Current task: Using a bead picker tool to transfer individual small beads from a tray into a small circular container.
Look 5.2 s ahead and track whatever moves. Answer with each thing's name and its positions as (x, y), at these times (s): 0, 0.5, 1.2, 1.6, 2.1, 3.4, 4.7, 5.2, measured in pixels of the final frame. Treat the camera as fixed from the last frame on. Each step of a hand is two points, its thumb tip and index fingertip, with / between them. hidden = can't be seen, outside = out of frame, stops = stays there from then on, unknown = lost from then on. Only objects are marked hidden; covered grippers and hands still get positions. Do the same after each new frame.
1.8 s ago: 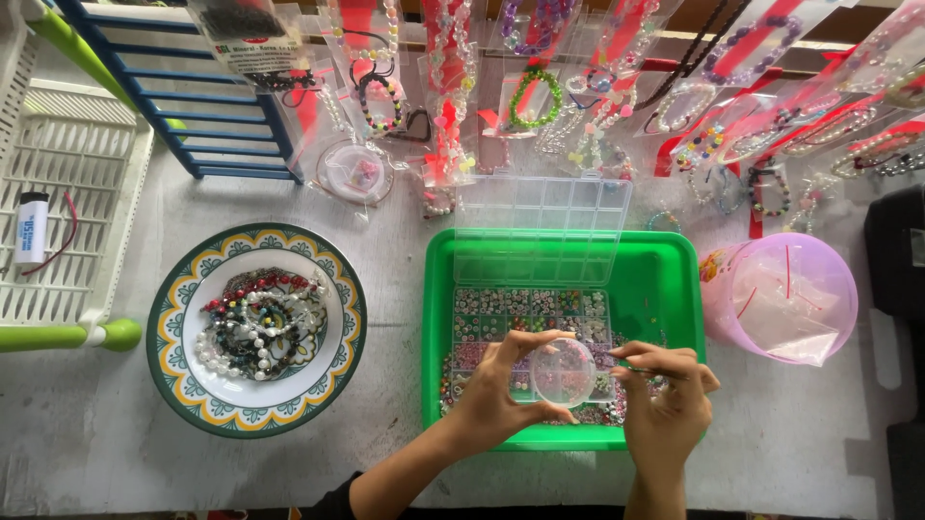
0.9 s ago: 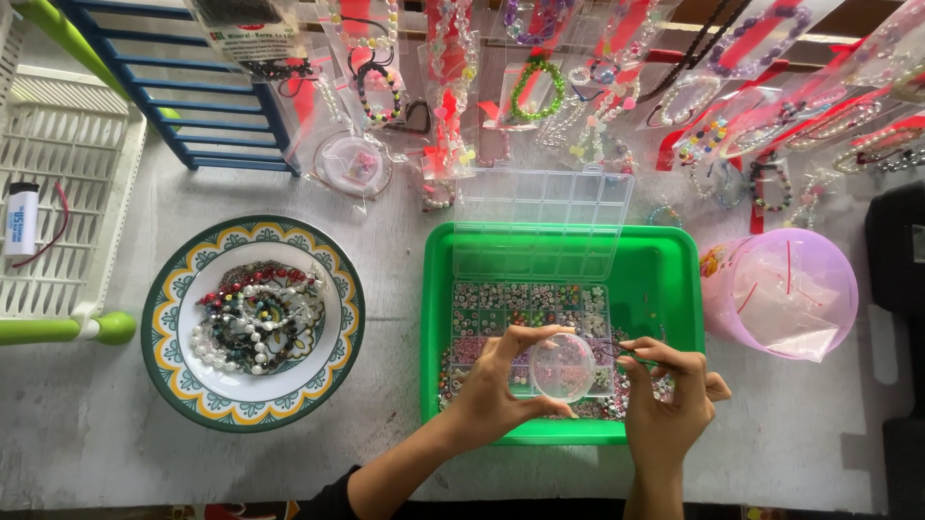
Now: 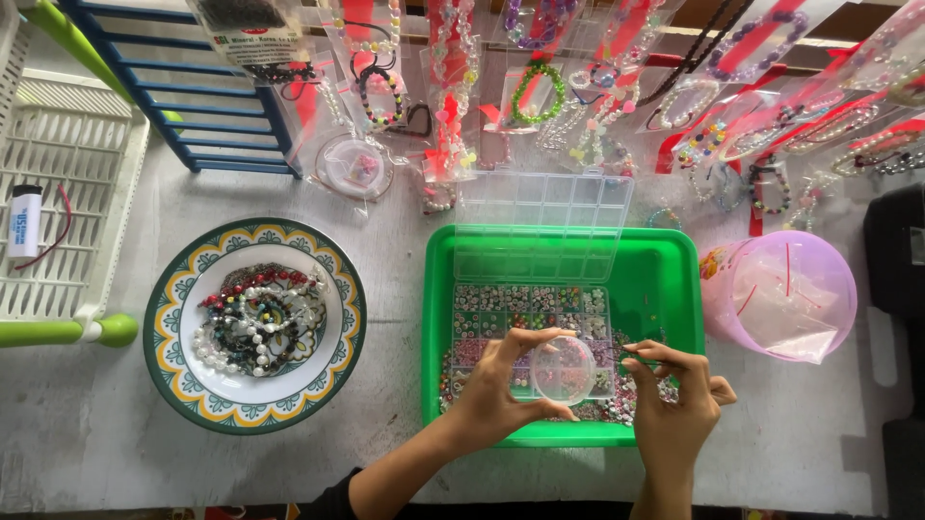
black bead picker tweezers: (652, 361) (581, 370) (596, 371) (654, 364) (618, 389) (618, 397) (592, 388) (603, 386)
right hand: (629, 354)/(644, 360) (552, 365)/(557, 372) (570, 362)/(585, 369) (633, 357)/(647, 363) (602, 382)/(613, 389) (603, 391)/(615, 400) (573, 382)/(585, 388) (580, 381)/(591, 383)

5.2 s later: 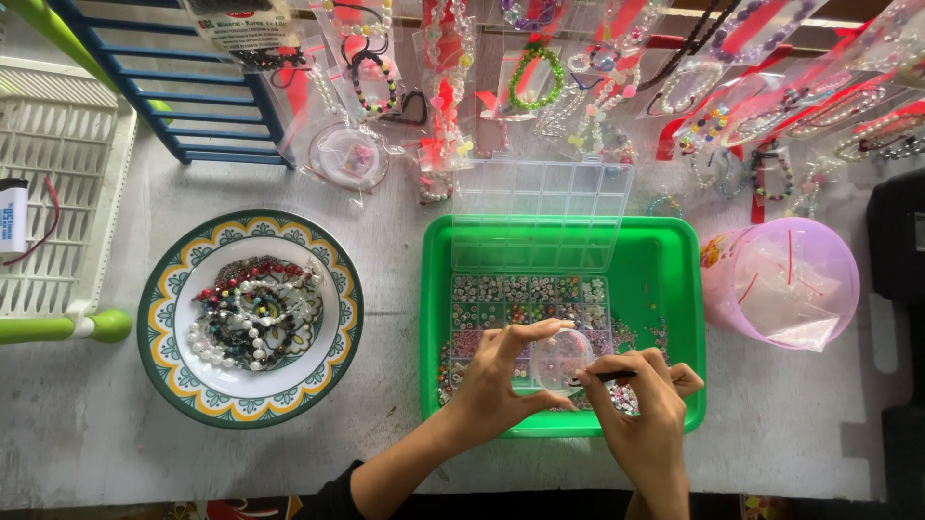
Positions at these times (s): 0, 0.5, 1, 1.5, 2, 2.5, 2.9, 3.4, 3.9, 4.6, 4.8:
small clear round container: (561, 363) (560, 360) (561, 361) (559, 361) (560, 361) (560, 360) (560, 360) (560, 360) (559, 359) (550, 345) (551, 346)
black bead picker tweezers: (604, 377) (652, 355) (611, 382) (604, 381) (660, 368) (626, 382) (606, 385) (609, 382) (650, 362) (616, 339) (608, 339)
left hand: (573, 407)/(556, 333) (572, 408)/(553, 330) (573, 407)/(555, 332) (573, 408)/(554, 331) (571, 410)/(553, 331) (573, 409)/(554, 332) (573, 406)/(554, 332) (573, 407)/(554, 332) (571, 409)/(550, 331) (566, 390)/(541, 316) (567, 390)/(541, 316)
right hand: (581, 372)/(591, 374) (632, 347)/(644, 352) (594, 377)/(609, 380) (583, 373)/(592, 381) (644, 358)/(655, 366) (616, 376)/(625, 383) (594, 375)/(595, 386) (592, 375)/(600, 384) (632, 349)/(638, 362) (607, 337)/(609, 339) (598, 335)/(600, 338)

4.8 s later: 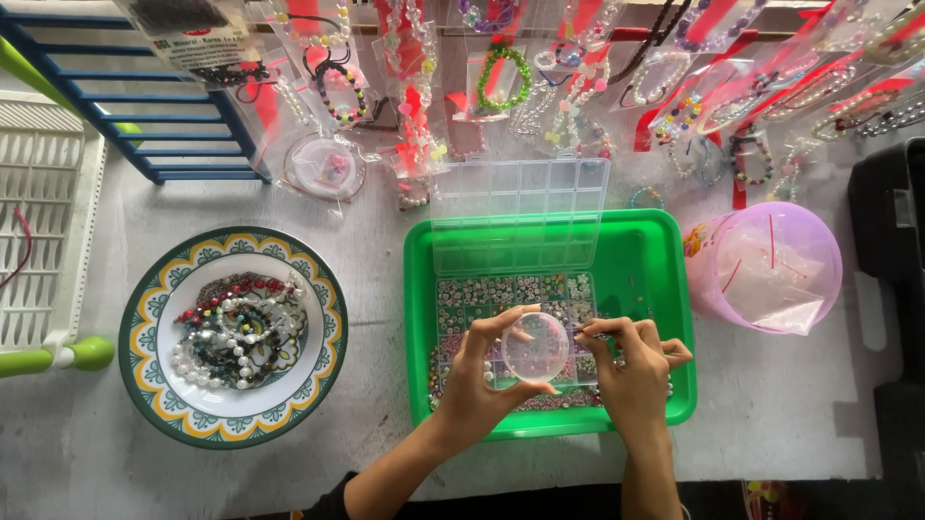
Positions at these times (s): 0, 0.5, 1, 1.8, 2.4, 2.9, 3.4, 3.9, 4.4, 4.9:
small clear round container: (535, 347) (536, 346) (535, 346) (548, 367) (540, 370) (542, 371) (540, 354) stops
black bead picker tweezers: (596, 335) (613, 339) (610, 343) (611, 366) (575, 352) (576, 353) (639, 352) (613, 360) (606, 358) (642, 355)
left hand: (553, 390)/(523, 318) (552, 390)/(520, 316) (553, 391)/(521, 316) (561, 419)/(539, 336) (560, 418)/(531, 337) (561, 416)/(534, 344) (555, 400)/(525, 324) stops
right hand: (585, 331)/(587, 335) (602, 338)/(604, 340) (597, 341)/(598, 344) (591, 360)/(610, 367) (550, 347)/(568, 355) (554, 347)/(576, 357) (618, 342)/(639, 356) (596, 353)/(623, 366) (587, 343)/(607, 362) (623, 345)/(646, 359)

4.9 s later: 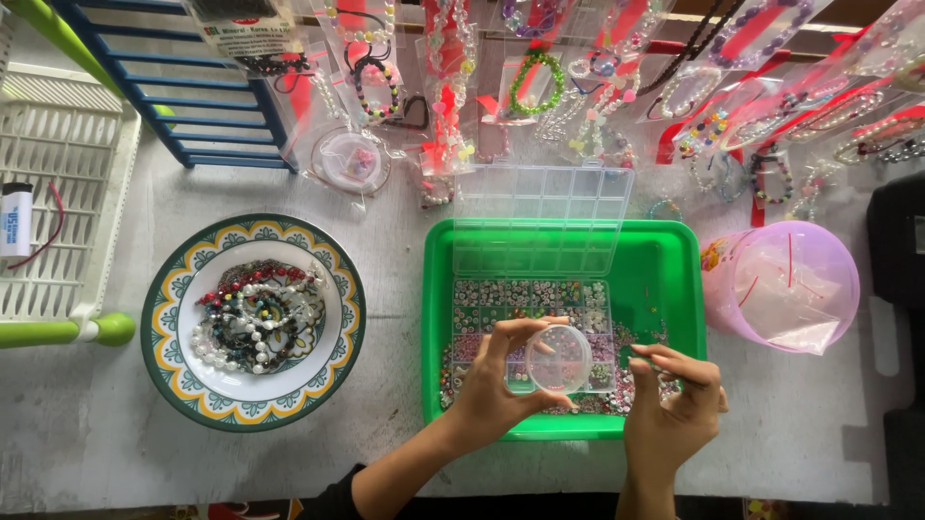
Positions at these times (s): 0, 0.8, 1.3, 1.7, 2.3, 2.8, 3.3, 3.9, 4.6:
small clear round container: (558, 358) (558, 360) (468, 298) (452, 288) (472, 306) (463, 295) (469, 299) (474, 306) (462, 293)
black bead picker tweezers: (658, 364) (607, 359) (571, 354) (510, 338) (519, 289) (557, 325) (553, 299) (524, 298) (507, 348)
left hand: (571, 407)/(547, 331) (572, 406)/(547, 333) (491, 342)/(446, 273) (474, 326)/(429, 268) (493, 347)/(452, 281) (487, 334)/(441, 279) (491, 339)/(449, 279) (499, 347)/(453, 284) (483, 330)/(439, 273)
right hand: (639, 353)/(661, 368) (592, 351)/(611, 359) (546, 350)/(559, 353) (489, 339)/(501, 336) (508, 289)/(524, 286) (542, 320)/(556, 326) (535, 298)/(553, 296) (512, 292)/(524, 296) (488, 350)/(497, 352)

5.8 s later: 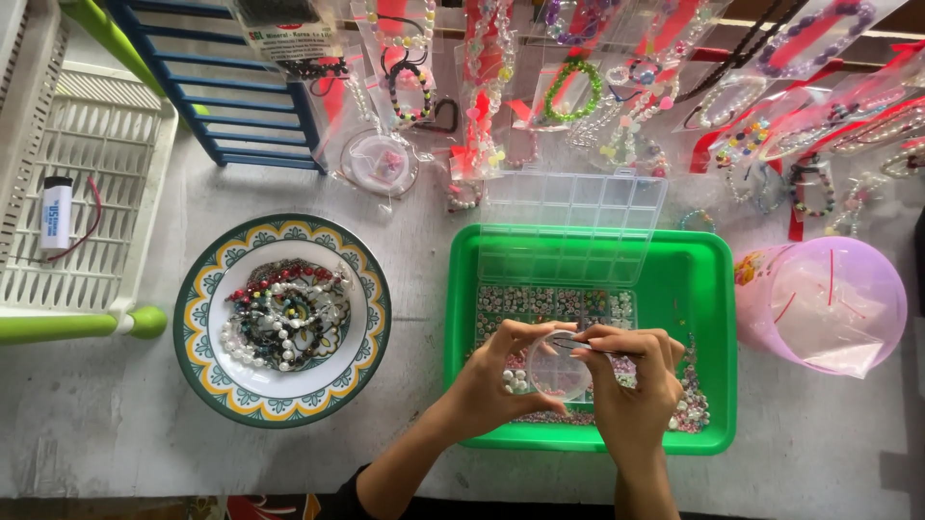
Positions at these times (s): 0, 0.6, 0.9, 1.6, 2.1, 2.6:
small clear round container: (559, 365) (554, 352) (556, 358) (551, 350) (519, 322) (533, 327)
black bead picker tweezers: (598, 348) (649, 355) (594, 350) (644, 370) (599, 368) (623, 388)
left hand: (562, 412)/(552, 334) (559, 397)/(543, 325) (562, 404)/(547, 329) (561, 395)/(540, 323) (540, 366)/(501, 299) (551, 374)/(515, 303)
right hand: (576, 344)/(594, 346) (630, 349)/(648, 356) (577, 343)/(599, 350) (621, 355)/(644, 372) (578, 364)/(588, 368) (611, 385)/(618, 391)

